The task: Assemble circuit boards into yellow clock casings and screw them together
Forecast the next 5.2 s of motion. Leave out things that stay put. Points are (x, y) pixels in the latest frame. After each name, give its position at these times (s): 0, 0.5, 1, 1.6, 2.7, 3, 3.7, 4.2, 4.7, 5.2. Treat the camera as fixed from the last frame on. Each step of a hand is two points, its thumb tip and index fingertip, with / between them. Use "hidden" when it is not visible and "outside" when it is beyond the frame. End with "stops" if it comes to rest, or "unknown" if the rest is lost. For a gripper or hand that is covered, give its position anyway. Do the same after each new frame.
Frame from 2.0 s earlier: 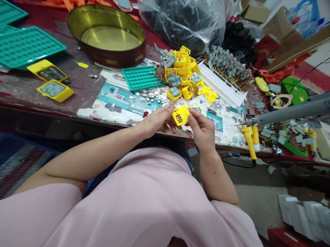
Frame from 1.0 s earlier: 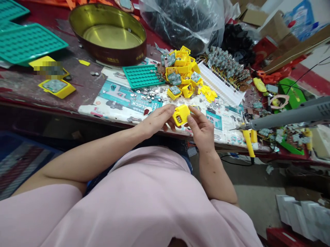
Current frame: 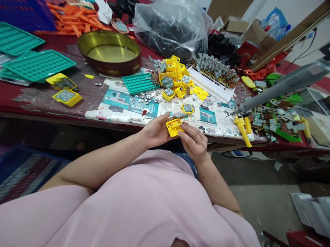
yellow plastic clock casing: (174, 128) (175, 125) (175, 119) (171, 106) (159, 111) (178, 96) (181, 112) (173, 120) (165, 116) (165, 116)
small grey circuit board with wires: hidden (167, 107) (167, 106) (161, 102) (157, 102) (174, 107) (174, 107) (174, 107) (178, 106) (175, 105)
left hand: (170, 113)/(183, 118) (167, 108)/(169, 108) (167, 108)/(166, 107) (162, 106)/(165, 103) (158, 106)/(169, 103) (157, 103)/(170, 105) (156, 99)/(162, 96) (165, 106)/(169, 104) (178, 114)/(171, 112) (172, 104)/(169, 107)
right hand: (183, 136)/(176, 134) (181, 133)/(178, 128) (175, 129)/(177, 118) (171, 110)/(171, 104) (162, 119)/(156, 112) (189, 92)/(183, 95) (183, 110)/(179, 108) (172, 130)/(172, 123) (179, 122)/(176, 115) (175, 106)/(176, 107)

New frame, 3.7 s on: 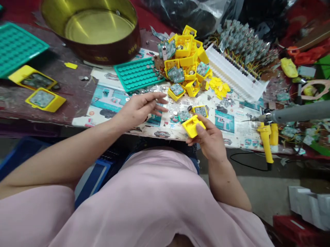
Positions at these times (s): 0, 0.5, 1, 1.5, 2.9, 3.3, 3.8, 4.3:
yellow plastic clock casing: (193, 126) (181, 137) (174, 129) stops
small grey circuit board with wires: (184, 117) (184, 117) (188, 112) (185, 109) hidden hidden hidden hidden
yellow soldering gun: (265, 132) (265, 132) (265, 132) (265, 132) (265, 132) (263, 130) (307, 171) (263, 125)
left hand: (160, 104)/(168, 98) (171, 112)/(177, 108) (187, 121)/(179, 117) (181, 109)/(177, 112) (189, 120)/(181, 123) (183, 115)/(172, 114) (243, 161)/(241, 149) (272, 123)/(255, 122)
right hand: (197, 124)/(191, 114) (179, 144)/(180, 136) (189, 134)/(186, 126) (185, 108)/(185, 109) (326, 159)/(306, 156) (259, 139)/(260, 137) (271, 170)/(283, 169) (222, 179)/(238, 167)

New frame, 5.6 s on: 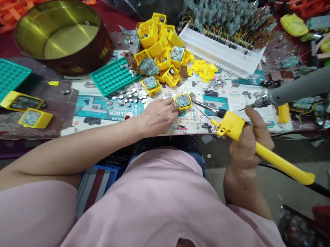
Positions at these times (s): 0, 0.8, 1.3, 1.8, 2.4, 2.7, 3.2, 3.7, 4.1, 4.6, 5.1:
yellow plastic clock casing: (150, 124) (150, 124) (150, 124) (150, 124) (150, 124) (150, 124) (171, 119) (177, 123) stops
small grey circuit board with wires: hidden hidden hidden hidden (162, 113) (156, 117) (160, 115) (163, 114) (163, 114) (164, 115) hidden
yellow soldering gun: hidden (231, 138) (233, 141) (247, 138) (242, 126) (198, 108) (193, 104) (220, 135) (205, 131) (199, 132) (207, 138)
left hand: (174, 116)/(172, 119) (175, 117)/(170, 121) (180, 119)/(177, 122) unknown

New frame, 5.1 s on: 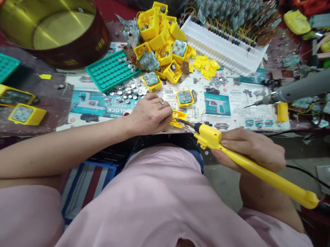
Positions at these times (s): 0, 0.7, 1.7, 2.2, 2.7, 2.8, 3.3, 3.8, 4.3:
yellow plastic clock casing: (185, 98) (185, 98) (185, 98) (185, 98) (185, 98) (185, 98) (185, 98) (192, 109) (191, 110)
small grey circuit board with wires: (185, 97) (185, 97) (185, 97) (185, 97) (185, 97) (185, 97) (185, 105) (188, 103) (184, 100)
yellow soldering gun: (209, 137) (201, 141) (210, 143) (229, 135) (241, 123) (247, 120) (231, 97) (219, 91) (216, 92)
left hand: (170, 114)/(165, 116) (170, 115)/(165, 120) (167, 113)/(166, 115) (279, 41)/(251, 54) unknown
right hand: (208, 150)/(220, 147) (205, 153)/(213, 154) (213, 157)/(220, 155) (221, 147)/(238, 135) (236, 134)/(253, 121) (238, 133)/(259, 117) (207, 119)/(214, 105) (193, 117)/(201, 97) (191, 117)/(198, 99)

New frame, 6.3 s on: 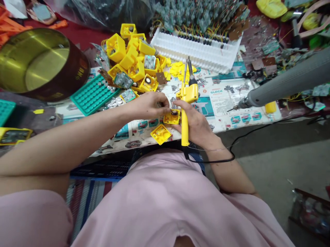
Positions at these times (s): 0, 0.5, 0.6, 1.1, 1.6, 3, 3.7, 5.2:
yellow soldering gun: (189, 94) (207, 97) (210, 102) (197, 128) (192, 127) (194, 127) (196, 134) (198, 137)
left hand: (170, 111)/(167, 112) (159, 109)/(164, 105) (161, 112)/(164, 110) (164, 116)/(163, 113) (163, 116)/(161, 116) (162, 115)/(160, 118) (162, 121)/(161, 122) (165, 121)/(162, 123)
right hand: (171, 124)/(172, 103) (181, 127)/(184, 108) (197, 137)/(199, 106) (201, 140)/(207, 130) (195, 139)/(201, 137) (199, 137)/(202, 138) (201, 147)/(205, 145) (204, 147)/(207, 146)

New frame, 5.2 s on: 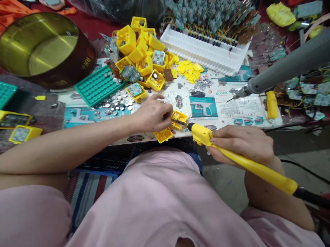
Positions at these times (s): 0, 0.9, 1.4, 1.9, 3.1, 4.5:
yellow soldering gun: (202, 135) (212, 122) (214, 113) (231, 106) (201, 100) (227, 133)
small grey and brown circuit board with wires: hidden hidden hidden (210, 35) (174, 113) (162, 110)
left hand: (169, 118)/(166, 120) (288, 5)/(278, 19) (228, 46)/(239, 46) outside (174, 119)/(183, 93) (164, 117)/(165, 118)
right hand: (207, 146)/(211, 144) (221, 132)/(225, 122) (221, 125)/(227, 110) (226, 133)/(232, 111) (178, 120)/(201, 107) (238, 143)/(246, 123)

